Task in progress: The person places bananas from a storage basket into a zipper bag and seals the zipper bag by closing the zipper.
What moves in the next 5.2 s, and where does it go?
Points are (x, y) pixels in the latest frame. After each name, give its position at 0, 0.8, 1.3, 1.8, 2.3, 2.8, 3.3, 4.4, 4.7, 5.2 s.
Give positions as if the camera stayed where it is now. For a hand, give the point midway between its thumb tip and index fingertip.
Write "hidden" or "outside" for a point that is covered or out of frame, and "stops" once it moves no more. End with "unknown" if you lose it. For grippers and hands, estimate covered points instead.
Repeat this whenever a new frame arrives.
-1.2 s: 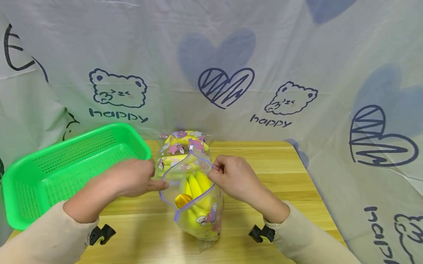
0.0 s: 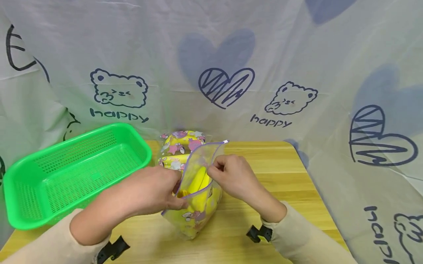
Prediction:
patterned zipper bag of bananas: (197, 195) (197, 187) (189, 189) (187, 189) (185, 188) (184, 188) (184, 188) (187, 187) (187, 186) (184, 189)
left hand: (182, 196) (167, 175) (156, 165) (143, 168) (143, 164) (145, 164) (146, 161) (159, 160) (160, 160) (215, 162)
right hand: (214, 171) (230, 153) (233, 170) (233, 169) (231, 169) (230, 171) (230, 168) (230, 166) (229, 165) (225, 164)

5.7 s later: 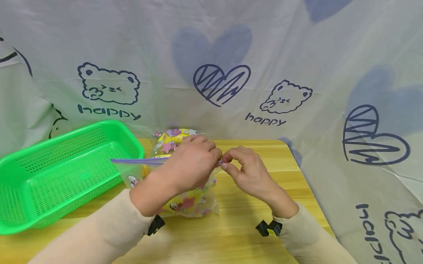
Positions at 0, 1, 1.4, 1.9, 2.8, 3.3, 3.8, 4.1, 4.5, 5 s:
patterned zipper bag of bananas: (181, 194) (180, 195) (180, 191) (179, 191) (179, 189) (184, 188) (188, 189) (191, 192) (198, 206) (222, 211)
left hand: (216, 161) (208, 162) (190, 160) (191, 160) (177, 158) (149, 159) (145, 163) (148, 168) (153, 181) (181, 171)
right hand: (220, 164) (220, 163) (222, 164) (221, 164) (224, 165) (231, 164) (238, 165) (241, 171) (251, 181) (266, 170)

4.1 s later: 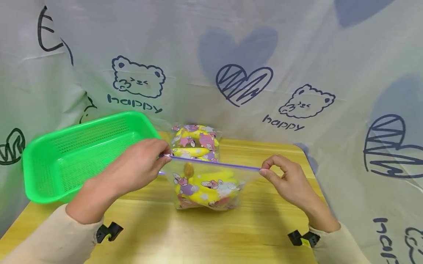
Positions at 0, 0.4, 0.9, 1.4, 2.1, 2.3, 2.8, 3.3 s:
patterned zipper bag of bananas: (208, 184) (215, 197) (237, 206) (243, 193) (241, 185) (241, 184) (251, 171) hidden
left hand: (170, 158) (175, 170) (200, 164) (222, 163) (198, 173) (193, 173) (191, 170) unknown
right hand: (258, 169) (267, 180) (282, 171) (278, 157) (233, 187) (231, 195) (245, 177) unknown

